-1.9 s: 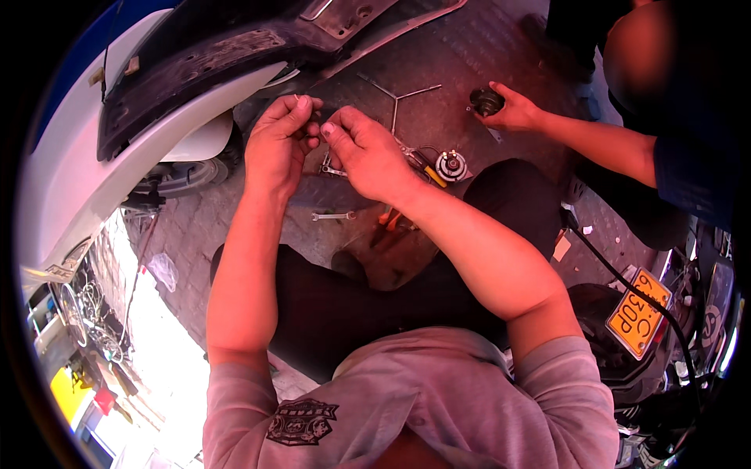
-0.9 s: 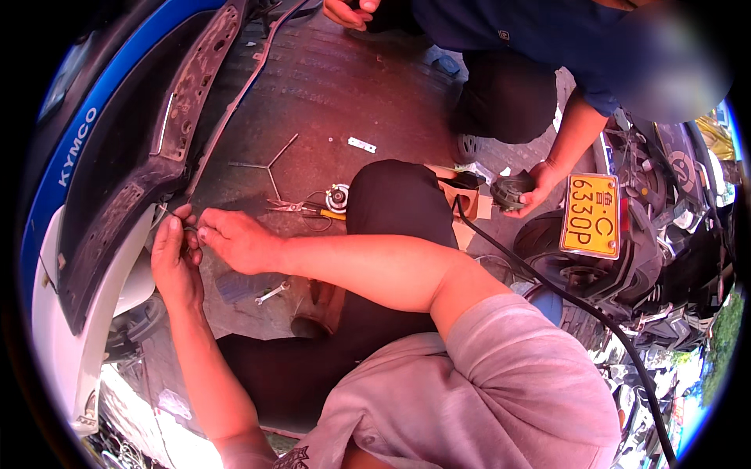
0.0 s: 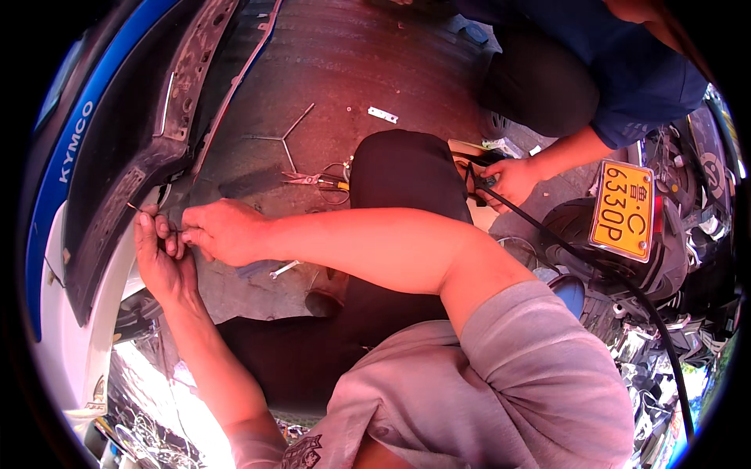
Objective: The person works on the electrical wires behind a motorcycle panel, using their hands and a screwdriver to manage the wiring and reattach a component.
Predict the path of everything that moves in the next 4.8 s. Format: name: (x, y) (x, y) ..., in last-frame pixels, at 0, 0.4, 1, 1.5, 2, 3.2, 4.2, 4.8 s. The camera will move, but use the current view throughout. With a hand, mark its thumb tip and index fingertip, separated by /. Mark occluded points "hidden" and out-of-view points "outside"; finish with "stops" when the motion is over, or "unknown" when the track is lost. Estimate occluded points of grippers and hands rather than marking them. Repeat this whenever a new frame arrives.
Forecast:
short black wire: (162, 223) (155, 235) (165, 234) (157, 225) (154, 229) (188, 206) (191, 209) (189, 199)
metal scissors: (315, 179) (315, 179) (315, 179) (315, 179) (315, 179) (292, 182) (220, 201) (214, 193)
left hand: (141, 216)/(152, 206) (135, 229)/(147, 217) (148, 223)/(160, 216) (151, 223)/(164, 213) (147, 224)/(157, 209) (187, 215)/(200, 211) (192, 214)/(200, 215) (204, 194)/(205, 193)
right hand: (187, 237)/(196, 240) (185, 247)/(198, 242) (205, 243)/(209, 237) (215, 232)/(224, 225) (246, 188)/(252, 183) (311, 192)/(309, 175) (242, 217)/(251, 185) (243, 213)/(248, 189)

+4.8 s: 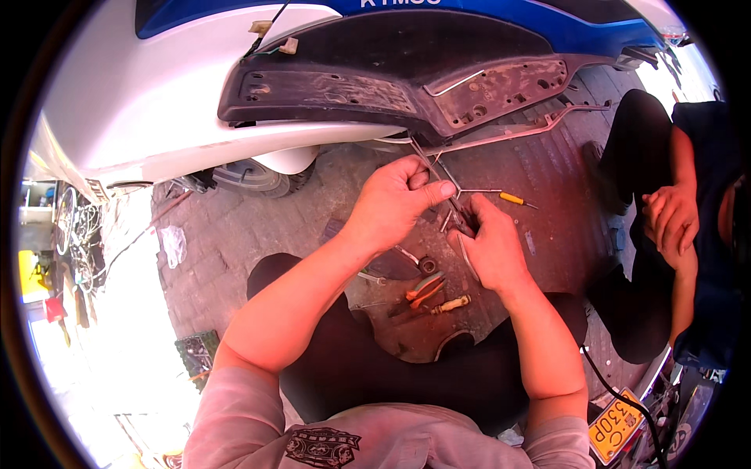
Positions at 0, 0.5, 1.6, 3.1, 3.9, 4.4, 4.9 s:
short black wire: (425, 174) (421, 173) (438, 182) (415, 172) (427, 170) (406, 150) (420, 188)
metal scissors: (448, 196) (450, 199) (476, 187) (443, 200) (466, 194) (453, 226) (434, 245)
left hand: (448, 190)/(438, 185) (447, 181)/(409, 188) (459, 188)/(432, 200) (423, 172)/(430, 178) (448, 183)/(436, 178) (404, 160)/(416, 176) (409, 191)/(413, 209)
right hand: (449, 233)/(467, 221) (446, 229)/(463, 221) (462, 207)/(480, 204) (443, 227)/(463, 217) (449, 214)/(451, 220) (465, 244)/(478, 233) (434, 196)/(422, 164)

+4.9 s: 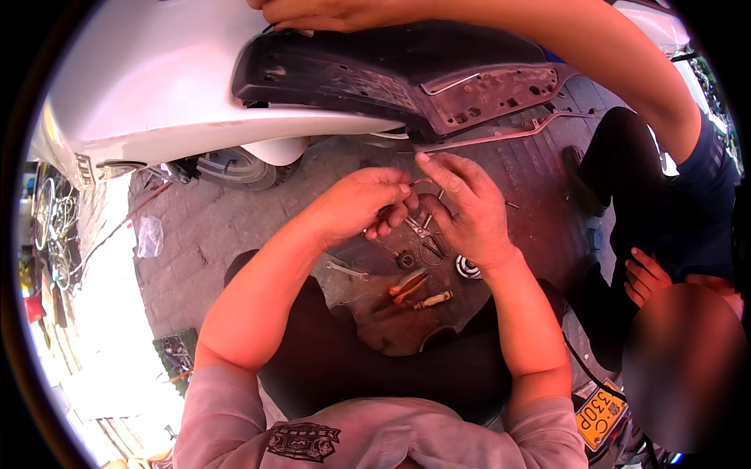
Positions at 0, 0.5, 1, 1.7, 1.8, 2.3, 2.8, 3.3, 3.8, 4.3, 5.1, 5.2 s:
short black wire: (418, 183) (404, 202) (405, 198) (390, 168) (375, 158) (281, 41) hidden hidden hidden hidden hidden hidden
black wiring harness with white connectors: hidden outside outside outside outside (282, 25) (280, 26) (285, 24) (286, 17) (287, 23) stops
left hand: (406, 186)/(409, 203) (397, 207)/(388, 207) (398, 209)/(387, 204) (379, 185)/(376, 177) (356, 166)/(356, 155) (268, 47)/(266, 40) (257, 53)/(265, 43) (267, 47)/(266, 38) (267, 45)/(265, 34) (261, 46)/(266, 37) (274, 31)/(265, 21) (271, 32)/(265, 24)
right hand: (431, 192)/(424, 159) (423, 205)/(420, 194) (423, 203)/(429, 197) (417, 155)/(422, 138) (418, 125)/(422, 110) (297, 60)/(304, 46) (291, 63)/(294, 48) (286, 56)/(289, 43) (291, 49)/(298, 30) (312, 53)/(300, 30) (421, 239)/(431, 232) (430, 244)/(438, 237)

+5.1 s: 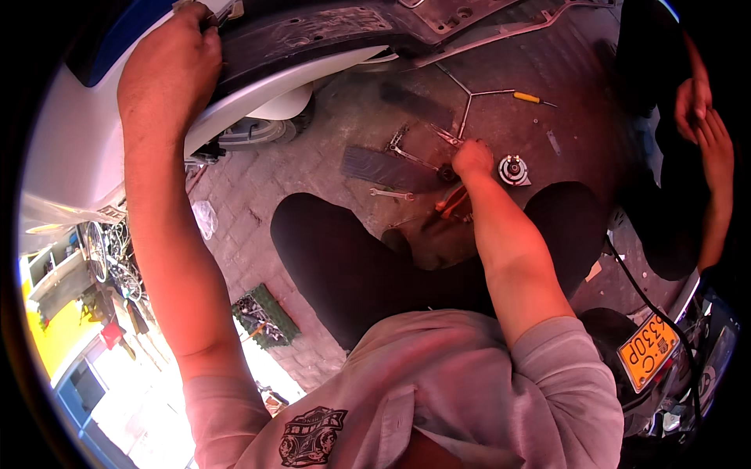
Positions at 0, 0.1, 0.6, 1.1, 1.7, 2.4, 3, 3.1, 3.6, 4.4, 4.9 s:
metal scissors: (455, 142) (461, 144) (449, 135) (422, 175) (266, 76) (276, 72) (265, 72) (261, 73) (273, 69) hidden hidden
left hand: (210, 25)/(201, 20) (209, 26)/(205, 21) (205, 33)/(200, 27) (205, 36)/(206, 27) (209, 28)/(201, 29) (209, 29)/(207, 29) (208, 30)/(206, 31) (208, 31)/(207, 31) (207, 32)/(205, 33) (204, 39)/(207, 37) (212, 27)/(207, 24)
right hand: (457, 150)/(467, 141) (468, 154)/(476, 145) (456, 149)/(461, 140) (419, 199)/(424, 184) (279, 100)/(325, 71) (273, 92)/(292, 84) (285, 97)/(306, 71) (281, 103)/(304, 73) (281, 102)/(292, 85) (384, 107)/(378, 85) (239, 35)/(248, 11)

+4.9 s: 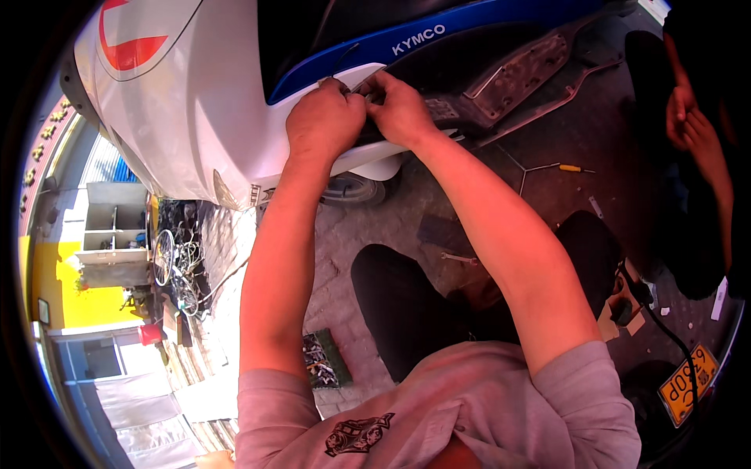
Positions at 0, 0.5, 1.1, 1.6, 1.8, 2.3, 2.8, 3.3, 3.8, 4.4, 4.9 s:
right hand: (362, 107)/(366, 92) (362, 107)/(365, 91) (357, 104)/(364, 85) (362, 107)/(374, 92) (362, 105)/(359, 90) (357, 98)/(356, 91) (358, 105)/(360, 89) (355, 101)/(356, 108) (362, 104)/(354, 91) (360, 92)/(369, 86) (359, 106)/(357, 95)

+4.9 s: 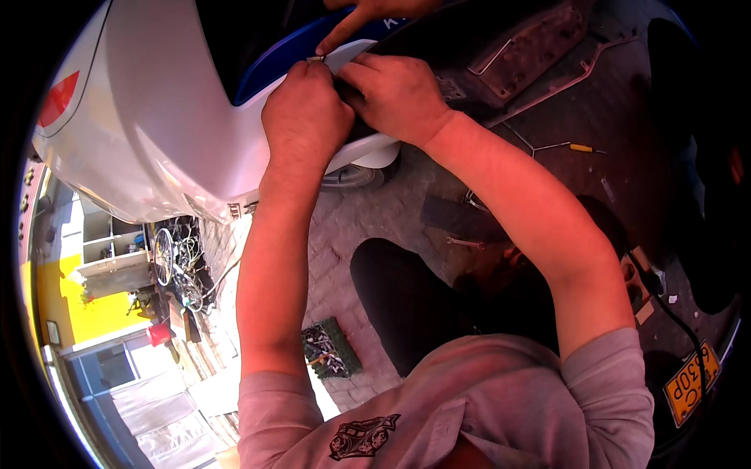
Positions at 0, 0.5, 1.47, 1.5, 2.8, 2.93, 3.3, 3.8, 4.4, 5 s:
black wiring harness with white connectors: (332, 73) (336, 78) (337, 77) (339, 80) (346, 73) (355, 74) (350, 78) (344, 79) (337, 78) (337, 78)
roll of black electrical tape: (512, 227) (512, 227) (512, 227) (512, 227) (512, 227) (512, 227) (512, 227) (512, 227) (511, 226) (477, 175)
left hand: (328, 95)/(320, 79) (328, 91)/(324, 86) (328, 94)/(325, 82) (327, 95)/(323, 83) (334, 85)/(334, 71) (345, 89)/(342, 77) (339, 99)/(337, 87) (332, 80)/(325, 79) (472, 223)/(473, 220) (484, 170)/(486, 166)
right hand: (348, 93)/(344, 80) (329, 82)/(328, 88) (350, 90)/(352, 76) (353, 93)/(352, 74) (360, 82)/(357, 73) (358, 78)/(357, 71) (364, 68)/(360, 74) (532, 129)/(528, 128) (514, 236)/(514, 230) (491, 190)/(490, 176)

